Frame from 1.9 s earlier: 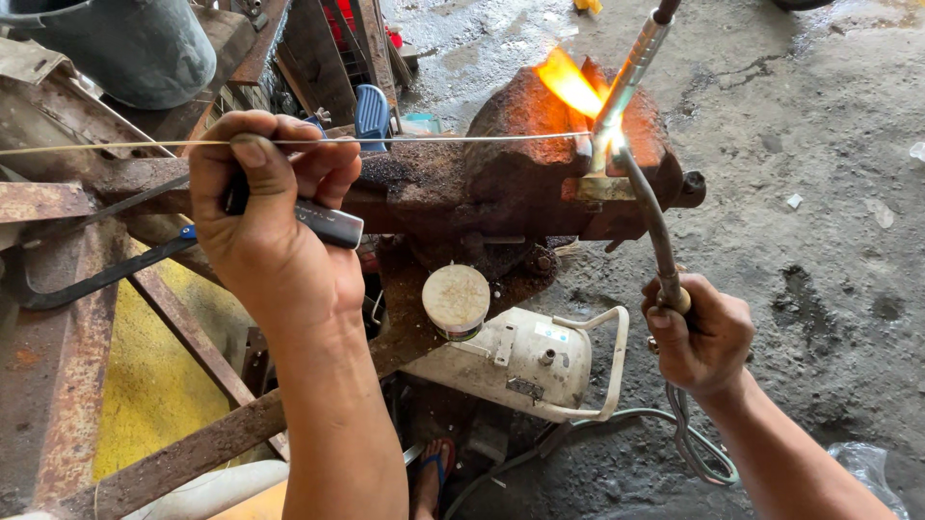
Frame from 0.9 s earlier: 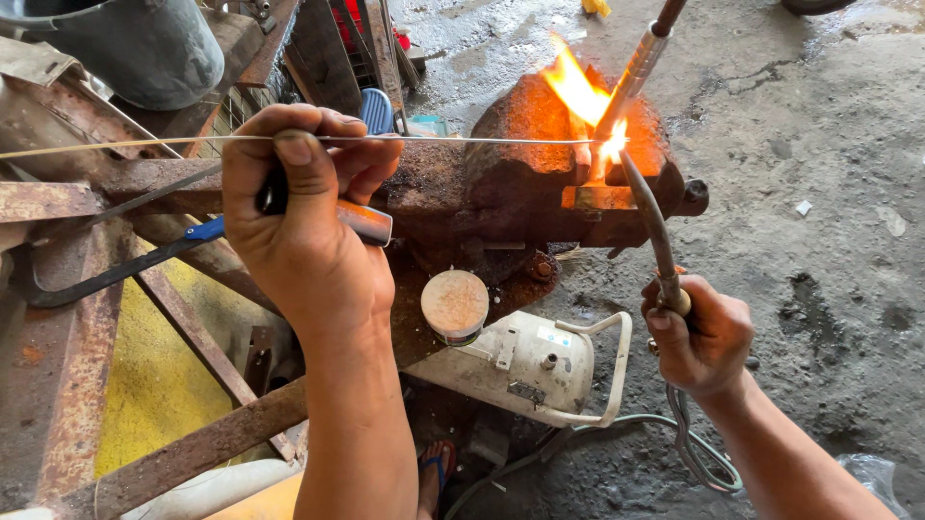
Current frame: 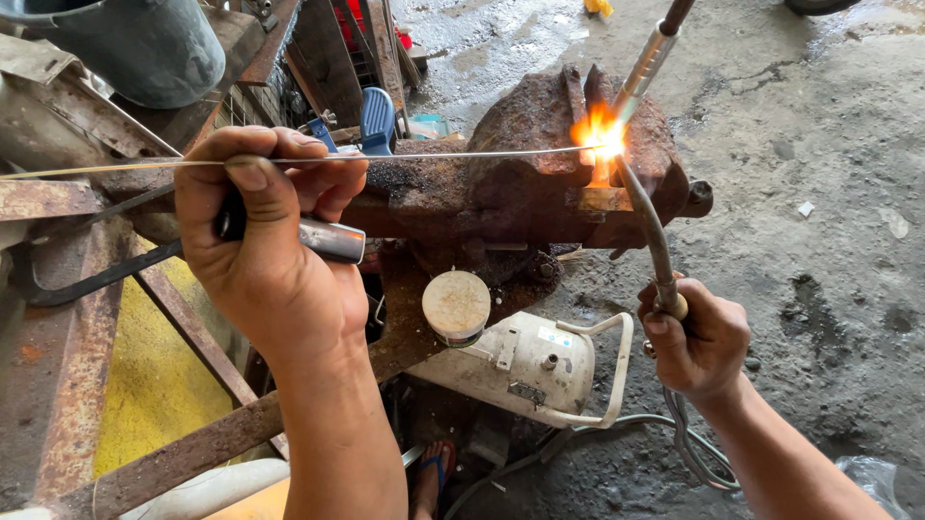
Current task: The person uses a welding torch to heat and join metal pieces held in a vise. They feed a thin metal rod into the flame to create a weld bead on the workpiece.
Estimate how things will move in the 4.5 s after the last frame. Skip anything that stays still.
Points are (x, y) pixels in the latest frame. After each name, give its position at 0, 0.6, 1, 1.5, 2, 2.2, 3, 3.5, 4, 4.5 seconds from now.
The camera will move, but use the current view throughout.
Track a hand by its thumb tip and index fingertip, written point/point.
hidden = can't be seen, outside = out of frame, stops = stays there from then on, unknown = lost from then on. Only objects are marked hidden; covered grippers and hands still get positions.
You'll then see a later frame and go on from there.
gas welding torch: (663, 276) (663, 281) (658, 280) (662, 276) (661, 276) (661, 274) (659, 277) (701, 289) (880, 309) (924, 325)
thin metal filler rod: (275, 160) (291, 137) (287, 134) (269, 145) (288, 153) (301, 146) (276, 151) (293, 172) (321, 106) (268, 226)
black and silver lighter: (312, 235) (330, 218) (331, 217) (306, 225) (326, 230) (342, 225) (312, 229) (351, 245) (440, 339) (336, 452)
left hand: (250, 156)/(271, 157) (277, 133)/(295, 139) (281, 131)/(299, 133) (241, 143)/(264, 145) (277, 153)/(294, 152) (299, 150)/(318, 147) (255, 151)/(275, 152) (313, 174)/(332, 169) (516, 304)/(524, 273) (377, 429)/(383, 401)
right hand: (652, 307)/(646, 301) (650, 311)/(644, 301) (645, 309)/(640, 301) (650, 310)/(642, 302) (645, 307)/(640, 301) (645, 306)/(640, 299) (644, 307)/(637, 301) (691, 322)/(666, 329) (863, 339)/(814, 339) (906, 356)/(861, 368)

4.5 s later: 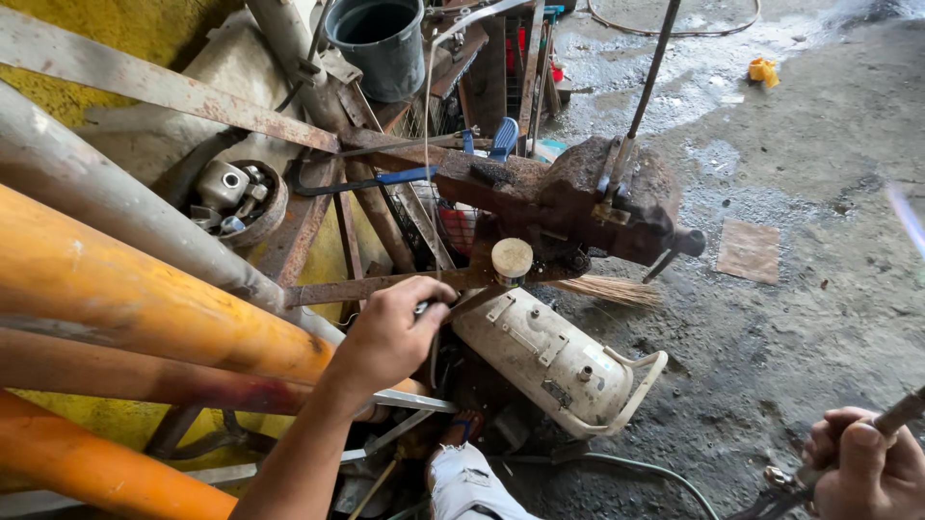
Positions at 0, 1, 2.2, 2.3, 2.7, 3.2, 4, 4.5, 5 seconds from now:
gas welding torch: (896, 416) (804, 499) (809, 508) (810, 506) (819, 511) (903, 500) outside outside outside
thin metal filler rod: (429, 181) (497, 124) (497, 119) (496, 116) (441, 90) (407, 133) (872, 385) outside outside
black and silver lighter: (421, 308) hidden hidden hidden (428, 136) hidden hidden hidden hidden
left hand: (445, 303)/(452, 295) (504, 120)/(510, 128) (510, 126)/(513, 132) (508, 122)/(512, 129) (465, 127)/(467, 127) (475, 302)/(474, 291) (819, 443)/(824, 444) outside outside
right hand: (862, 430)/(836, 441) (764, 493)/(744, 494) (756, 502)/(735, 497) (754, 500)/(736, 496) (769, 505)/(746, 497) (859, 504)/(825, 493) outside outside outside

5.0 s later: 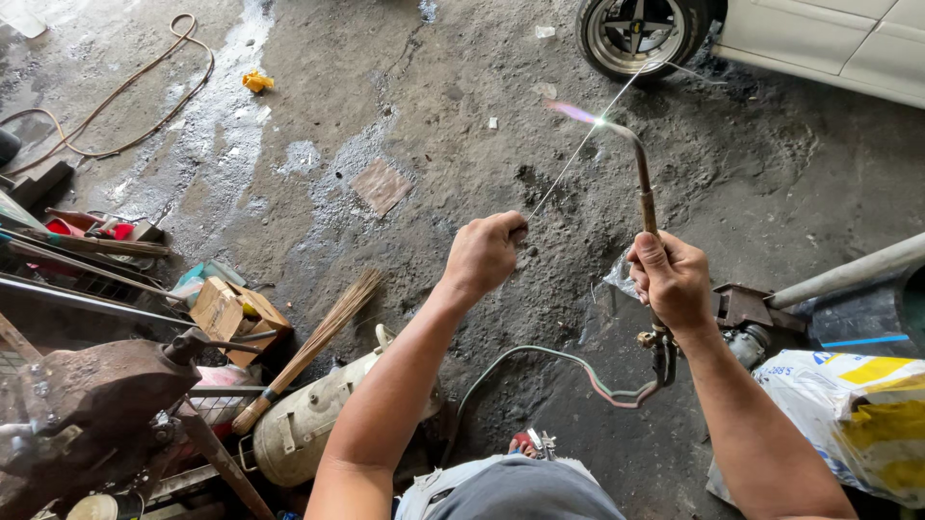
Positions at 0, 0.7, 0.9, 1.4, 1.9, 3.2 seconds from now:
gas welding torch: (650, 222) (656, 217) (658, 217) (657, 223) (501, 254) (338, 356)
thin metal filler rod: (558, 179) (558, 182) (560, 179) (391, 286) (117, 458) outside
left hand: (519, 230)/(524, 228) (525, 223)/(529, 221) (527, 222)/(531, 220) (505, 216)/(510, 212) (155, 434)/(155, 428) outside
right hand: (646, 238)/(635, 264) (652, 234)/(640, 260) (652, 235)/(641, 260) (650, 241)/(638, 266) (503, 275)/(506, 293) (332, 382)/(353, 384)

